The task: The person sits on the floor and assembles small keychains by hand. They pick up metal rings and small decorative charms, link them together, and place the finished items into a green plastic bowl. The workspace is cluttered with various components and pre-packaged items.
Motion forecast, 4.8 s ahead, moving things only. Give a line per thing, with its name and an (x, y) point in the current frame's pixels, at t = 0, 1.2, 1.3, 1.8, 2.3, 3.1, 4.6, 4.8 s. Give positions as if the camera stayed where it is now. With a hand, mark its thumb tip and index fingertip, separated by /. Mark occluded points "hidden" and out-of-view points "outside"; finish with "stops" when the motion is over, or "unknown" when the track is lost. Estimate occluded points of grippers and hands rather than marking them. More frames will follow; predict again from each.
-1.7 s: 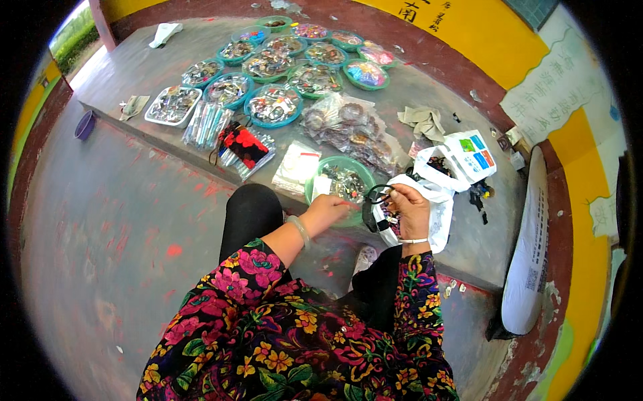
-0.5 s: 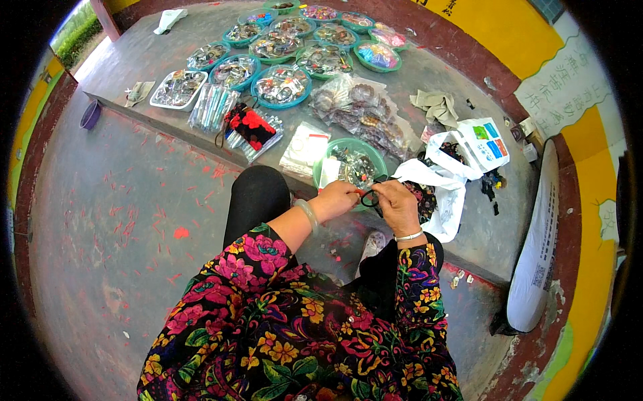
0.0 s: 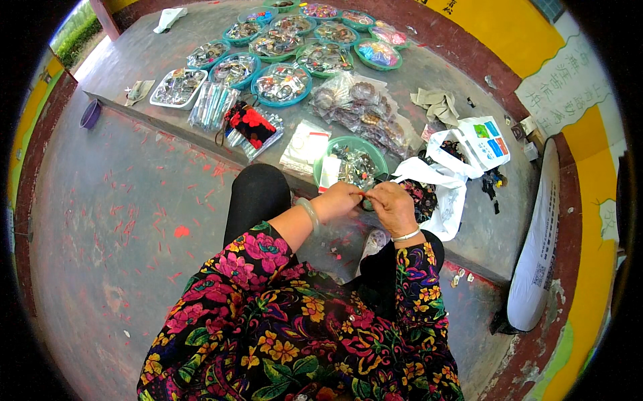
black elastic ring with charm: (368, 204) (383, 190) (375, 190) (372, 189) (369, 186) (366, 186) (378, 183) (374, 183)
left hand: (362, 197)/(367, 200) (356, 188)/(366, 188) (359, 193)/(367, 191) (363, 193)/(363, 193) (358, 196)/(358, 193) (359, 195)/(356, 193) (360, 184)/(370, 184) (359, 185)/(368, 184)
right hand: (374, 198)/(373, 193) (386, 192)/(384, 185) (378, 195)/(378, 190) (371, 200)/(370, 195) (370, 197)/(370, 193) (366, 199)/(366, 195) (376, 195)/(380, 173) (381, 191)/(381, 176)

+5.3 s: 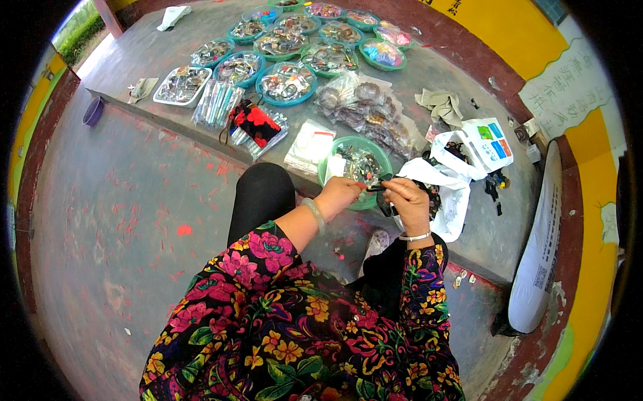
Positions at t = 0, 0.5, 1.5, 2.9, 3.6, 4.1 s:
black elastic ring with charm: (376, 187) (369, 193) (367, 202) (365, 204) (367, 208) (369, 202)
left hand: (360, 190)/(364, 191) (362, 192)/(366, 193) (366, 197)/(369, 201) (366, 188)/(377, 192) (371, 197)/(382, 196) (371, 187)/(376, 184)
right hand: (391, 192)/(387, 183) (380, 194)/(377, 189) (376, 201)/(373, 193) (377, 200)/(374, 189) (377, 199)/(378, 196) (377, 192)/(377, 186)

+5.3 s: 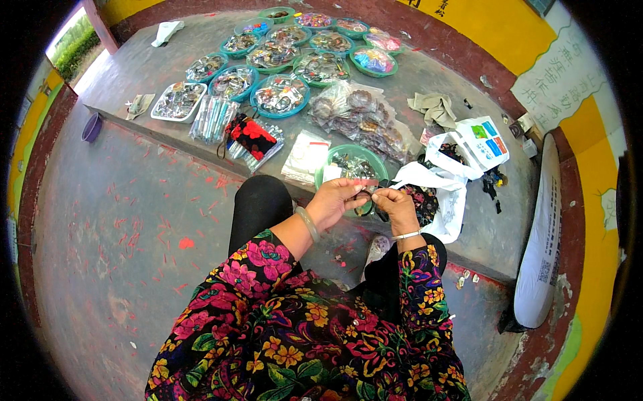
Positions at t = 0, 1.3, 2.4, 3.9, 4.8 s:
black elastic ring with charm: (364, 204) (363, 210) hidden (346, 195) (333, 181)
small clear plastic bag: (364, 191) (365, 199) (363, 202) (348, 189) (333, 173)
red adhesive backing strip: (365, 182) (365, 191) hidden (383, 191) hidden
left hand: (358, 185)/(367, 185) (364, 197)/(370, 198) (362, 205)/(367, 200) (347, 180)/(353, 184) (331, 165)/(336, 167)
right hand: (376, 197)/(374, 194) (373, 196)/(372, 193) (370, 201)/(372, 199) (394, 188)/(393, 187) (336, 251)/(340, 241)

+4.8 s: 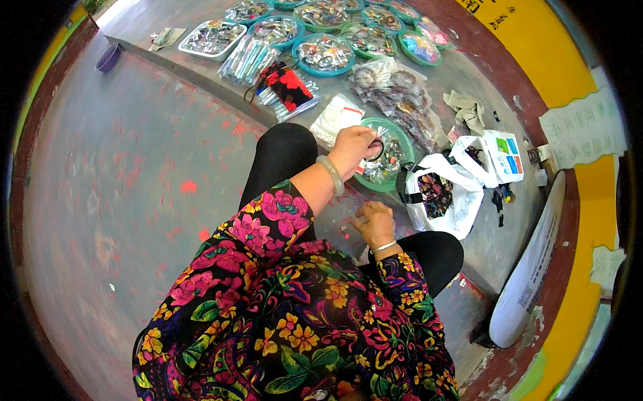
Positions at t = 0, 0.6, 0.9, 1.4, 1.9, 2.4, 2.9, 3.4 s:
black elastic ring with charm: (373, 149) (374, 154) (375, 154) (375, 155) (376, 156) (387, 184) (389, 192) (388, 194)
small clear plastic bag: (375, 141) (377, 145) (378, 146) (378, 147) (379, 148) (393, 174) (394, 186) (392, 189)
left hand: (375, 132)/(379, 137) (378, 136)/(382, 141) (378, 137)/(382, 142) (378, 139)/(383, 143) (379, 140)/(383, 144) (392, 165)/(396, 171) (395, 180)/(396, 181) (393, 177)/(395, 182)
right hand: (354, 221)/(360, 212) (352, 219)/(356, 212) (344, 226)/(351, 208) (354, 215)/(347, 208) (359, 212)/(352, 201) (403, 185)/(403, 179) stops

